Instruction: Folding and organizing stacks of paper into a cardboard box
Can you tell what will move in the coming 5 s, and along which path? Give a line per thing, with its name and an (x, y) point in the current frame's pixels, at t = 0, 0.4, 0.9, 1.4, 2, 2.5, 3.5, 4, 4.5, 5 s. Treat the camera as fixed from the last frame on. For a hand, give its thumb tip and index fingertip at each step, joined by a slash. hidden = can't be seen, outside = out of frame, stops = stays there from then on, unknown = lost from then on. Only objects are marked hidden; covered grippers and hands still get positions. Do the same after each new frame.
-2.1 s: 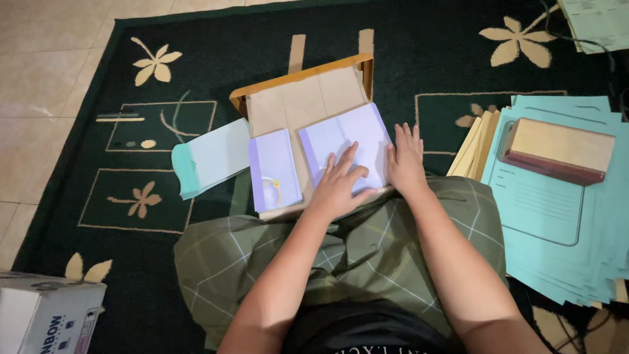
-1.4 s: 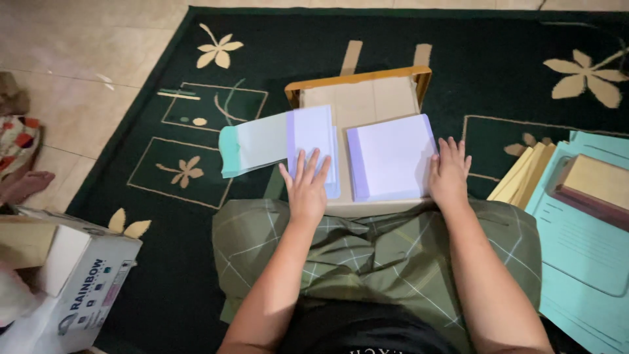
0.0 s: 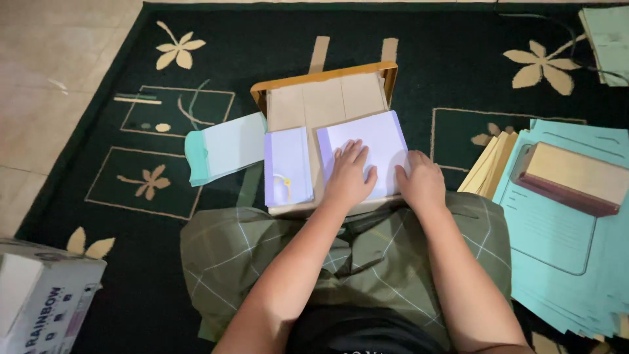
purple card sheet: (364, 157) (364, 158) (354, 150) (356, 150) (352, 151) (348, 155) (343, 160) stops
left hand: (374, 169)/(367, 148) (374, 169)/(367, 149) (347, 142)/(349, 147) (363, 147)/(366, 150) (354, 151)/(360, 153) (344, 142)/(336, 125) (349, 160)/(341, 139) (346, 160)/(340, 139) (368, 171)/(368, 158) (379, 196)/(377, 183)
right hand: (398, 169)/(409, 154) (400, 170)/(414, 154) (367, 182)/(356, 158) (375, 178)/(361, 155) (373, 172)/(368, 157) (368, 177)/(364, 162) (373, 156)/(358, 138) (367, 145)/(354, 127) (387, 172)/(387, 150) (402, 162)/(394, 145)

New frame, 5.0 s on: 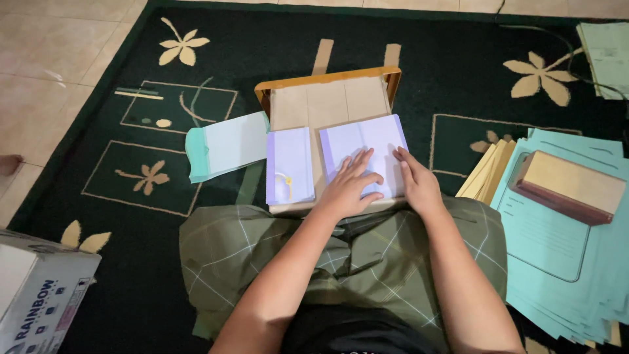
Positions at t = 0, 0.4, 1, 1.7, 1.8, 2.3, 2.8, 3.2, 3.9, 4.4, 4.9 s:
stack of folded purple cards: (290, 165) (290, 165) (290, 165) (290, 165) (292, 165) (308, 152) (293, 169) (298, 170) (287, 162) (293, 168) (291, 168)
purple card sheet: (344, 160) (343, 160) (283, 150) (289, 165) (291, 165) (307, 152) (292, 169) (298, 170) (287, 162) (293, 168) (291, 168)
left hand: (381, 197)/(380, 184) (380, 199)/(371, 179) (294, 177)/(304, 159) (262, 166)/(267, 170) (274, 166)/(279, 168) (287, 168)/(280, 156) (285, 176)/(272, 158) (287, 174)/(276, 182) (278, 168)/(272, 163) (280, 177)/(276, 174) (279, 179)/(272, 175)
right hand: (405, 164)/(398, 148) (405, 164)/(398, 150) (402, 164)/(394, 150) (299, 183)/(316, 159) (291, 181)/(311, 157) (305, 177)/(323, 153) (301, 183)/(304, 151) (307, 182)/(307, 164) (290, 166)/(293, 158) (300, 175)/(316, 159) (323, 189)/(324, 170)

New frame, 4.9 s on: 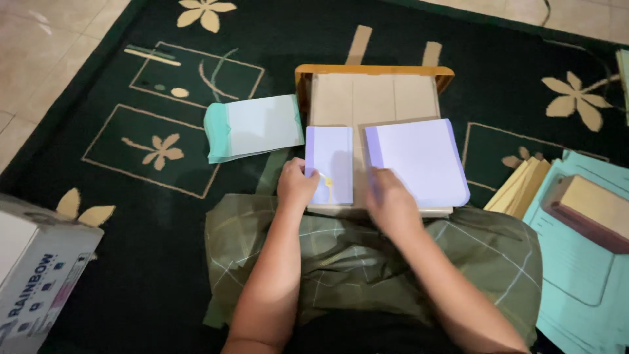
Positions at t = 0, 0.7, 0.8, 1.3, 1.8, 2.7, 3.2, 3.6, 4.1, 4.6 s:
left hand: (315, 174)/(307, 169) (428, 180)/(430, 161) (429, 180)/(429, 160) (428, 181)/(424, 160) (426, 181)/(422, 164) (427, 122)/(409, 129) (432, 139)/(413, 137) (429, 184)/(428, 161) (426, 183)/(423, 163) (432, 184)/(426, 170)
right hand: (370, 192)/(372, 172) (455, 188)/(466, 176) (451, 189)/(462, 177) (454, 190)/(463, 177) (449, 185)/(460, 170) (448, 211)/(474, 159) (448, 217)/(455, 168) (475, 182)/(479, 167) (457, 193)/(468, 177) (473, 181)/(468, 173)

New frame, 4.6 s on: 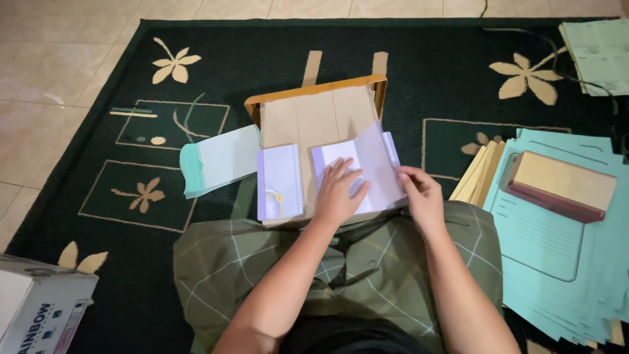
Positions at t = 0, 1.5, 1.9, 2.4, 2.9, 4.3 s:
purple card sheet: (364, 172) (338, 178) stops
left hand: (368, 184)/(362, 172) (350, 171)/(348, 151) (343, 173)/(337, 153) (342, 175)/(335, 150) (340, 175)/(333, 151) (370, 214)/(375, 195)
right hand: (401, 174)/(396, 168) (372, 203)/(361, 185) (360, 167)/(349, 148) (364, 187)/(355, 167) (348, 134)/(356, 113) (390, 171)/(410, 152)

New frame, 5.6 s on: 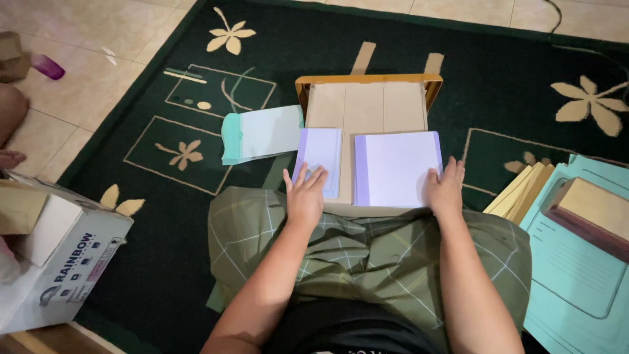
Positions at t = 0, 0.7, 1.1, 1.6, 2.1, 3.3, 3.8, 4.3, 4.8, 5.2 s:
purple card sheet: (398, 169) (398, 169) (398, 169) (394, 162) (384, 164) (376, 170) stops
left hand: (320, 187)/(326, 173) (412, 187)/(405, 157) (403, 181)/(401, 155) (395, 166)/(401, 160) (378, 158)/(371, 141) (384, 169)/(376, 145) (383, 170)/(377, 145) (381, 170)/(376, 145) (379, 171)/(375, 146) (406, 206)/(411, 184)
right hand: (434, 170)/(452, 158) (433, 170)/(443, 161) (430, 185)/(445, 169) (428, 170)/(402, 169) (403, 182)/(397, 176) (396, 176)/(395, 155) (398, 182)/(396, 160) (392, 173)/(394, 153) (392, 166)/(401, 146) (435, 171)/(450, 153)

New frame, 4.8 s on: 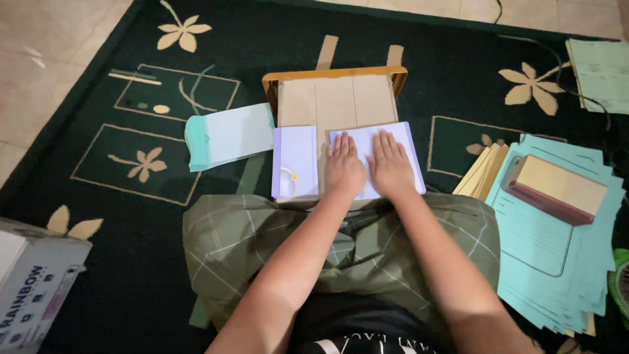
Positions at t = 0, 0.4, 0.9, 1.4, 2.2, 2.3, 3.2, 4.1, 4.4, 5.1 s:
purple card sheet: (353, 162) (353, 161) (353, 160) (354, 160) (297, 158) stops
left hand: (357, 163)/(350, 138) (387, 195)/(389, 174) (390, 193)/(392, 182) (362, 178)/(375, 161) (314, 189)/(321, 169) (316, 190)/(323, 171) (382, 172)/(380, 151) (378, 148)/(374, 147) (371, 149)/(373, 148) (371, 154)/(365, 152)
right hand: (368, 158)/(375, 137) (410, 159)/(422, 140) (409, 158)/(421, 146) (411, 158)/(421, 146) (411, 157)/(424, 147) (410, 157)/(423, 147) (400, 167)/(417, 155) (411, 159)/(379, 158) (420, 157)/(393, 151) (378, 180)/(375, 161)

